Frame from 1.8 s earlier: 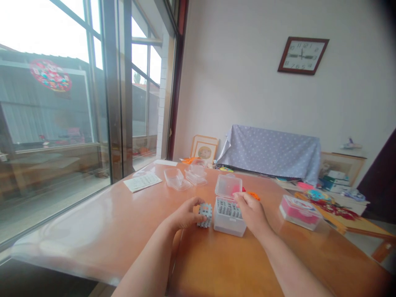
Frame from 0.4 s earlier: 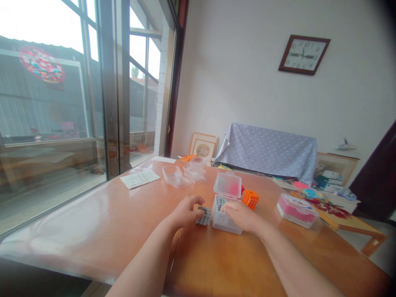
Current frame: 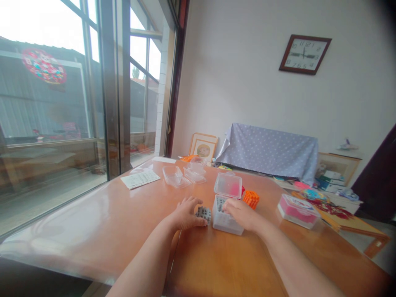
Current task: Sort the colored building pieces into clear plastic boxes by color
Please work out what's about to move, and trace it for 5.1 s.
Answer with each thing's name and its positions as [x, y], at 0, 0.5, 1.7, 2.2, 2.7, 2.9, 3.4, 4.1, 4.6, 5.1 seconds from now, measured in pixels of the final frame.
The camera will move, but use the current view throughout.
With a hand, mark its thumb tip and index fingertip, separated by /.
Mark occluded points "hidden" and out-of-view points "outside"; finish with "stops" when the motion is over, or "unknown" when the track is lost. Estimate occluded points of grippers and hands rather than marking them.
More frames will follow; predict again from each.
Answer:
gray building piece: [204, 214] [206, 208] [222, 206] [222, 204] hidden hidden hidden hidden hidden hidden
gray building piece: hidden hidden [204, 214] [204, 214] [209, 202] [210, 198] [225, 204] [223, 206] [223, 204] hidden
left hand: [205, 225]/[203, 205] [203, 219]/[204, 203] [205, 223]/[205, 206] [204, 225]/[203, 210] [208, 210]/[209, 195] [209, 210]/[208, 192] [203, 213]/[206, 196] [206, 229]/[205, 207] [204, 225]/[203, 212] [205, 226]/[203, 211]
right hand: [226, 206]/[227, 214] [225, 197]/[224, 203] [228, 208]/[224, 214] [229, 203]/[228, 211] [217, 200]/[213, 194] [216, 197]/[212, 196] [233, 206]/[231, 203] [231, 209]/[226, 211] [231, 205]/[227, 207] [232, 199]/[229, 200]

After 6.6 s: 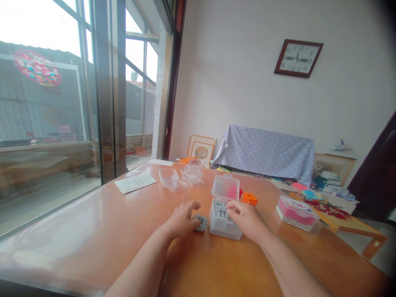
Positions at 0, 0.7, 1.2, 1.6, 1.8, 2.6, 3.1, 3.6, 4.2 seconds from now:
gray building piece: [200, 223] [199, 221] [199, 221] [202, 217] [208, 216] [235, 212] stops
left hand: [194, 222]/[200, 209] [199, 234]/[201, 215] [200, 234]/[200, 217] [200, 231]/[202, 211] [205, 229]/[206, 208] [196, 220]/[201, 209] [200, 231]/[202, 215] [200, 235]/[201, 217] [200, 234]/[202, 218]
right hand: [230, 212]/[226, 211] [230, 211]/[225, 211] [225, 210]/[219, 210] [222, 209]/[217, 209] [218, 206]/[213, 207] [242, 211]/[238, 210] [243, 218]/[238, 224] [243, 227]/[238, 221] [245, 236]/[245, 230]

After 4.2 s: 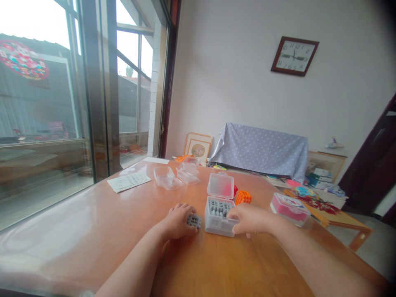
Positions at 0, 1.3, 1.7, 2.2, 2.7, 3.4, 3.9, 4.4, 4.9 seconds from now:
gray building piece: [194, 220] [194, 220] [194, 220] [194, 219] [195, 213] [220, 201] [229, 210] stops
left hand: [194, 233]/[196, 216] [193, 230]/[197, 218] [194, 231]/[197, 218] [194, 230]/[196, 216] [196, 223]/[196, 209] [198, 211]/[196, 190] [195, 208]/[195, 193] [196, 207]/[195, 194] [193, 216]/[196, 203]
right hand: [238, 233]/[239, 228] [240, 232]/[235, 228] [240, 233]/[235, 228] [238, 225]/[231, 219] [225, 205]/[222, 206] [226, 202]/[222, 202] [236, 212]/[234, 214] [240, 218]/[232, 219] [238, 219]/[232, 218]

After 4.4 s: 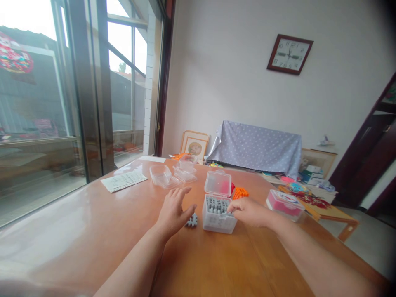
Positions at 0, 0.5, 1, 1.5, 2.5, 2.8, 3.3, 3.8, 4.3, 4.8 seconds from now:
gray building piece: [192, 220] [193, 219] [191, 218] [199, 203] [227, 207] [227, 208] [227, 209] [227, 209] hidden hidden
gray building piece: hidden hidden hidden [192, 222] [192, 222] [192, 222] [192, 220] [191, 219] [196, 203] [207, 201]
left hand: [193, 206]/[192, 192] [191, 214]/[194, 201] [189, 227]/[190, 216] [198, 212]/[199, 195] [192, 205]/[193, 198] [191, 208]/[194, 200] [188, 219]/[193, 208] [187, 225]/[193, 214] [193, 211]/[196, 195] [196, 212]/[197, 191]
right hand: [238, 215]/[230, 216] [236, 216]/[230, 216] [234, 209]/[229, 209] [206, 202]/[201, 195] [233, 211]/[230, 211] [236, 214]/[229, 214] [234, 214]/[228, 216] [234, 210]/[229, 214] [220, 197]/[215, 193] [212, 201]/[211, 198]

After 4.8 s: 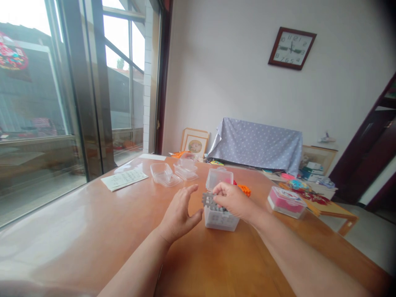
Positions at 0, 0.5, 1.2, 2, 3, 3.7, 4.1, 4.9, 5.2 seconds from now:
gray building piece: [210, 200] [232, 201] [230, 205] [230, 207] hidden hidden hidden hidden hidden
left hand: [199, 210]/[199, 190] [193, 204]/[194, 187] [194, 205]/[197, 195] [195, 206]/[198, 197] [197, 208]/[199, 200] [194, 184]/[199, 190] unknown
right hand: [215, 200]/[213, 196] [239, 201]/[235, 201] [238, 208]/[234, 207] [237, 210]/[232, 210] [238, 178]/[236, 176] [249, 187]/[237, 186] [247, 185]/[236, 181] [236, 201]/[232, 197] [235, 210]/[229, 196]

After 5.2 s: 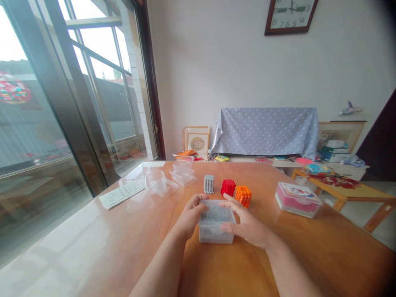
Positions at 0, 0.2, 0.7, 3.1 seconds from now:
clear plastic box with hinged lid: [217, 222] [217, 222] [218, 222] [309, 188]
right hand: [225, 227]/[221, 207] [225, 235]/[219, 209] [225, 234]/[217, 209] [342, 202]/[327, 192]

